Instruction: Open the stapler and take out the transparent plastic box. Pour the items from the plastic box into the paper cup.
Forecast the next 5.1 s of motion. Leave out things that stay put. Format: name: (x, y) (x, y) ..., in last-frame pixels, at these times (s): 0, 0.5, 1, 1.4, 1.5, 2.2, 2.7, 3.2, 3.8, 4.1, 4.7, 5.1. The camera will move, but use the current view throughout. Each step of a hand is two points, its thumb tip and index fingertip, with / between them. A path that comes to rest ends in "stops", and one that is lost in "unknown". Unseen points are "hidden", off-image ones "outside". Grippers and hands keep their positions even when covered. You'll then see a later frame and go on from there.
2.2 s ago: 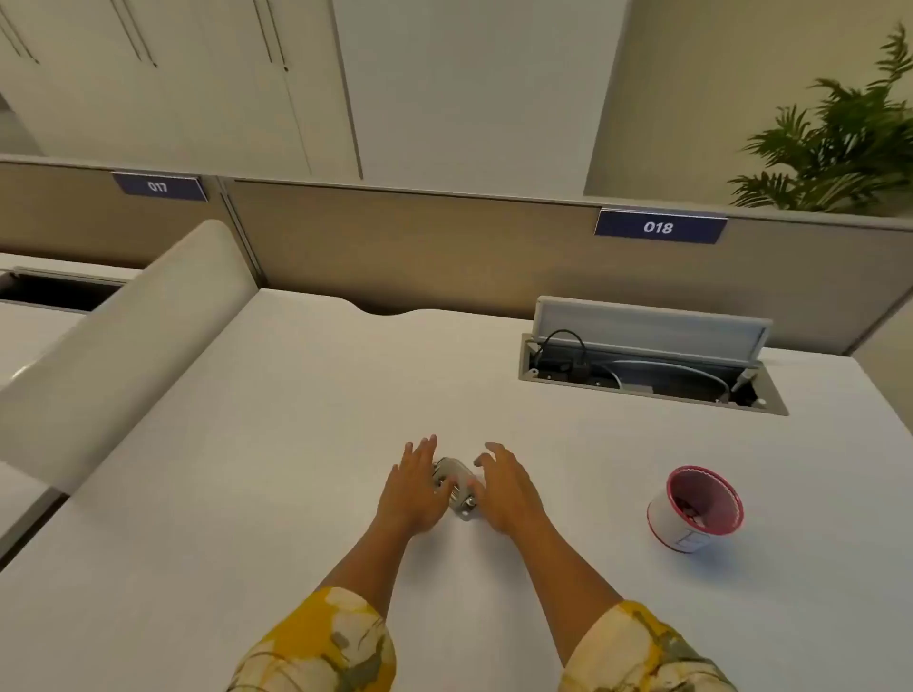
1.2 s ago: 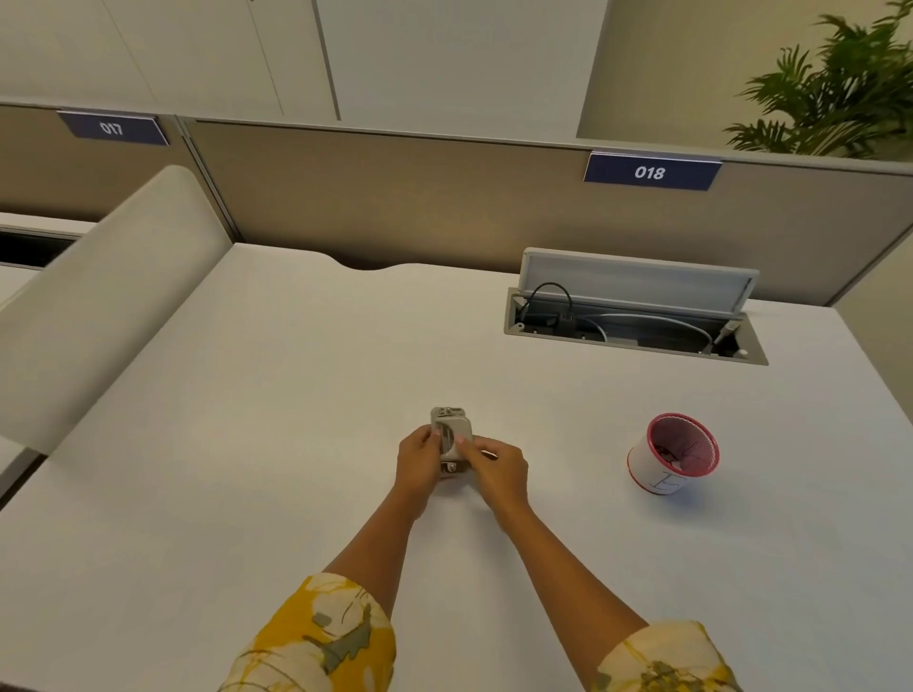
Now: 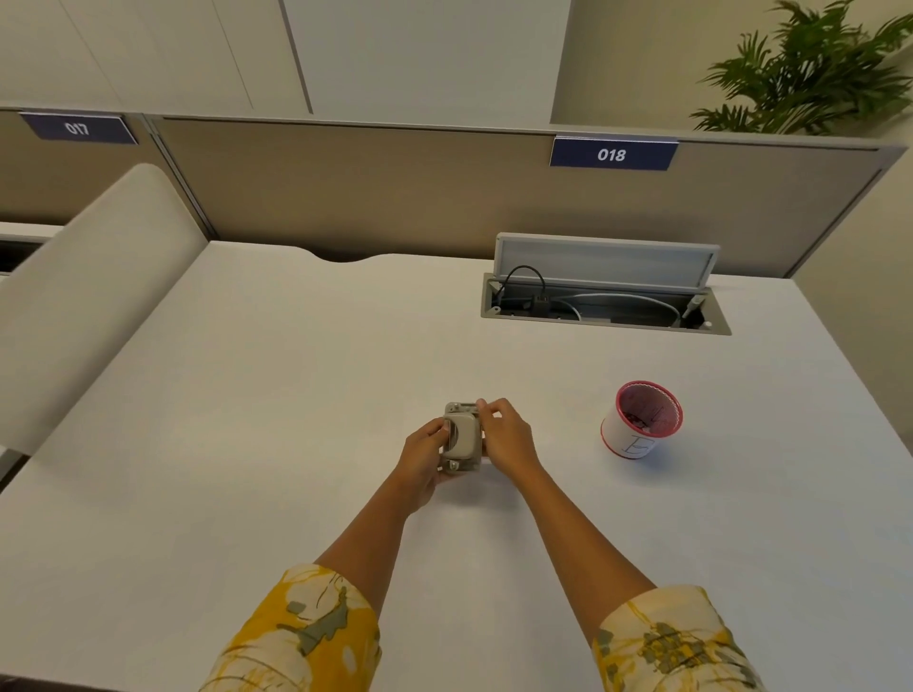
grey metal stapler (hole punch): (462, 437) (464, 438) (458, 438) (453, 436) (455, 435) (476, 408) (477, 404) (481, 401) (488, 398) (525, 399) (548, 448) (535, 456)
left hand: (447, 430)/(467, 424) (441, 422)/(465, 427) (436, 410)/(460, 422) (432, 407)/(455, 420) (434, 405)/(456, 418) (455, 411)/(478, 411) (454, 404)/(480, 405) (460, 404)/(488, 406) (447, 413)/(474, 418) (444, 418)/(466, 418) (444, 420)/(468, 425) (447, 422)/(471, 428)
right hand: (480, 402)/(482, 416) (464, 410)/(468, 428) (459, 411)/(460, 428) (455, 411)/(456, 422) (457, 410)/(457, 421) (484, 378)/(483, 404) (484, 370)/(484, 391) (487, 362)/(492, 383) (503, 374)/(492, 388) (536, 383)/(509, 392) (537, 430)/(531, 438) (530, 449)/(538, 455)

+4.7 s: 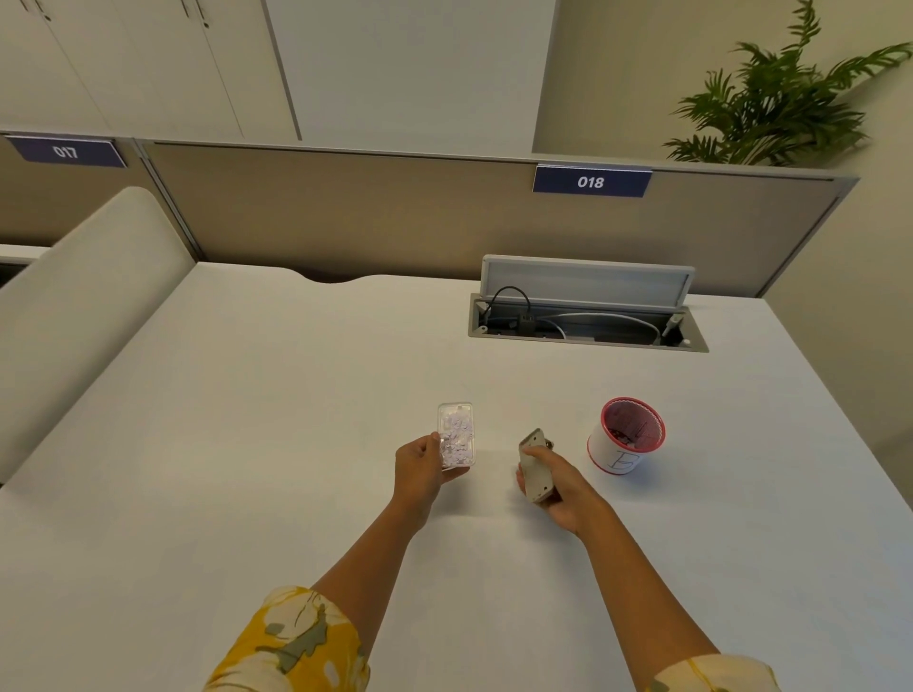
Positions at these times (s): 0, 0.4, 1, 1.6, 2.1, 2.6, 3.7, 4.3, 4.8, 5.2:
grey metal stapler (hole punch): (536, 465) (523, 473) (520, 496) (530, 502) stops
transparent plastic box: (455, 435) (458, 437) (482, 438) (559, 471) (624, 455) (670, 423) (643, 420) (642, 433) (639, 427) (647, 439)
small paper scraps: (455, 438) (458, 440) (480, 444) (554, 474) (619, 457) (667, 424) (631, 440) stops
left hand: (434, 439)/(457, 444) (436, 440)/(460, 446) (462, 438)/(484, 444) (541, 454)/(547, 479) (598, 434)/(612, 443) (598, 431)/(605, 409) (593, 460)/(617, 413) (592, 467)/(615, 415) stops
right hand: (525, 447)/(520, 456) (518, 466)/(526, 473) (499, 472)/(533, 467) (578, 438)/(572, 439) (654, 427)/(652, 431) (709, 405)/(707, 416) (648, 425)/(647, 411) (652, 438)/(653, 426) (654, 445)/(661, 429) (663, 446)/(664, 433)

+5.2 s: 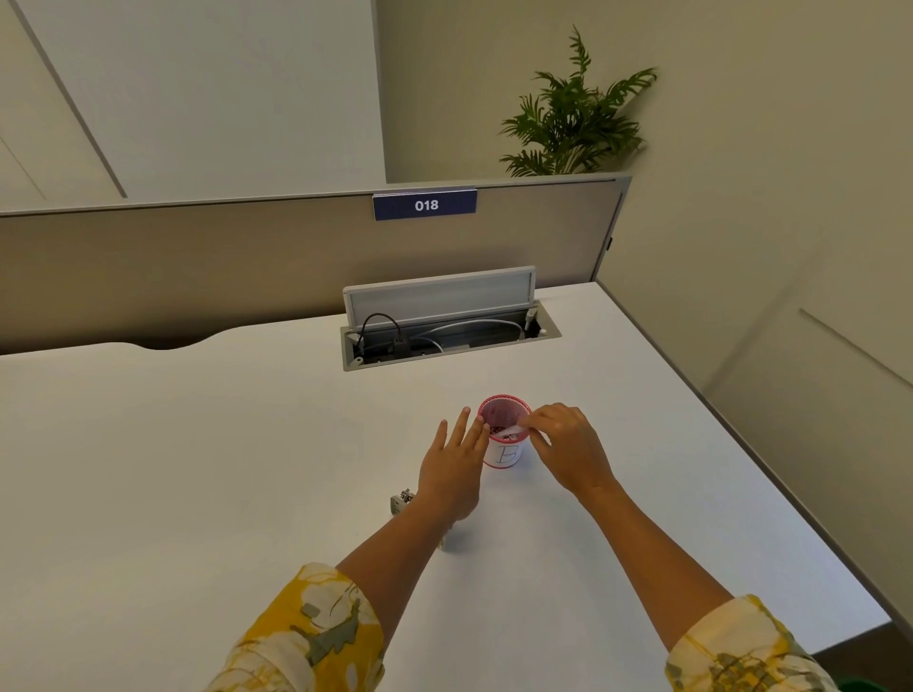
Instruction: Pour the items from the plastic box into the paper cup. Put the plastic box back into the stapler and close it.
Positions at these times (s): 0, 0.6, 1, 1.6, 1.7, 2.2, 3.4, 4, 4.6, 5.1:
grey metal stapler (hole punch): (418, 515) (418, 515) (418, 515) (418, 515) (418, 515) (413, 517) (385, 476) (385, 491) (391, 486) (392, 495)
transparent plastic box: (515, 429) (514, 393) (446, 411) (357, 458) (349, 466) (344, 485) (377, 490) hidden hidden hidden
left hand: (476, 469)/(486, 416) (470, 462)/(478, 416) (437, 429)/(437, 415) (364, 448)/(375, 449) (358, 456)/(368, 456) (356, 484)/(359, 475) (353, 470)/(394, 453) (353, 468)/(395, 454) (372, 459)/(398, 452) (370, 468)/(395, 464)
right hand: (528, 431)/(527, 419) (537, 411)/(541, 405) (461, 435)/(461, 429) (400, 465)/(404, 470) (402, 478)/(417, 475) (419, 520)/(419, 495) (352, 483)/(389, 451) (386, 476)/(387, 460) (385, 477)/(395, 458) (410, 456)/(411, 456)

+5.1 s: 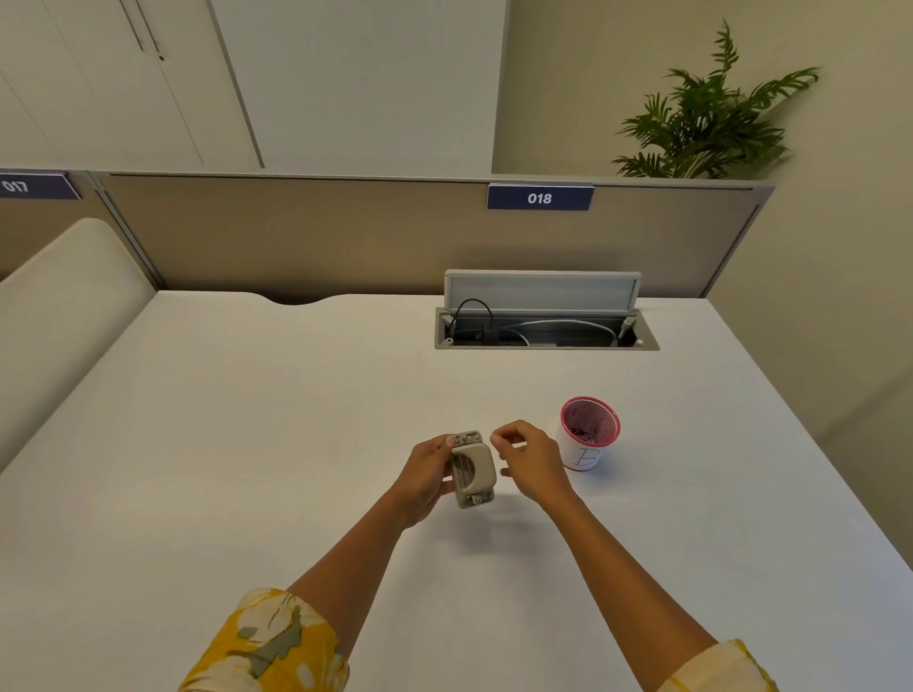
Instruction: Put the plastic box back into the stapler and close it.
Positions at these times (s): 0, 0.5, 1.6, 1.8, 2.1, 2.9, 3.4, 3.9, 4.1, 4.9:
grey metal stapler (hole punch): (472, 469) (481, 476) (472, 455) (479, 461) (477, 473) (484, 477) (484, 478) (483, 458) (475, 448) (484, 473)
left hand: (453, 440)/(477, 442) (466, 444)/(488, 450) (456, 437)/(474, 435) (461, 434)/(475, 439) (470, 442)/(477, 447) (468, 469)/(472, 472) (468, 473)/(471, 474) (464, 457)/(470, 457) (457, 462)/(467, 455) (481, 454)/(494, 448)
right hand: (494, 437)/(493, 437) (492, 441)/(488, 435) (492, 461)/(487, 454) (495, 460)/(492, 453) (491, 459)/(487, 452) (507, 458)/(500, 455) (498, 468)/(492, 455) (509, 438)/(502, 431) (507, 443)/(499, 436) (498, 437)/(492, 425)

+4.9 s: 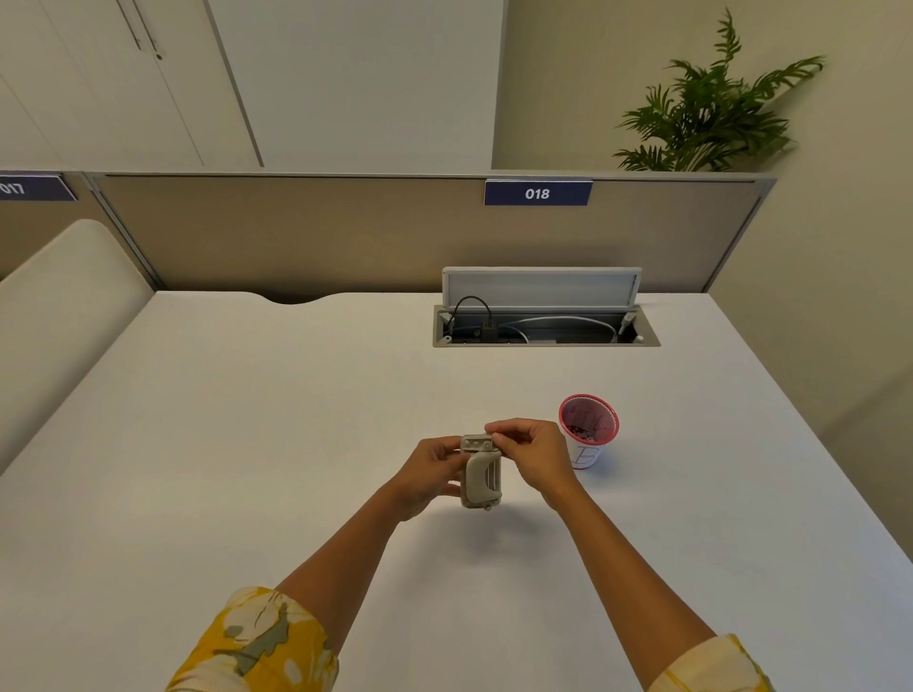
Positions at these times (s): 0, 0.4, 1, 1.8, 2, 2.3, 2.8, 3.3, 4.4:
grey metal stapler (hole punch): (481, 472) (486, 468) (480, 462) (453, 440) (452, 437) (446, 433) (439, 435) (414, 428) (384, 356)
left hand: (478, 453)/(491, 447) (483, 444)/(492, 439) (480, 458)/(479, 442) (444, 449)/(446, 425) (442, 446)/(442, 422) (440, 445)/(439, 421) (430, 445)/(430, 423) (401, 432)/(401, 414) (375, 359)/(364, 352)
right hand: (495, 436)/(488, 424) (497, 426)/(498, 412) (491, 452)/(489, 440) (478, 476)/(484, 443) (468, 466)/(482, 437) (461, 458)/(476, 428) (451, 459)/(468, 430) (440, 445)/(446, 424) (401, 365)/(406, 349)

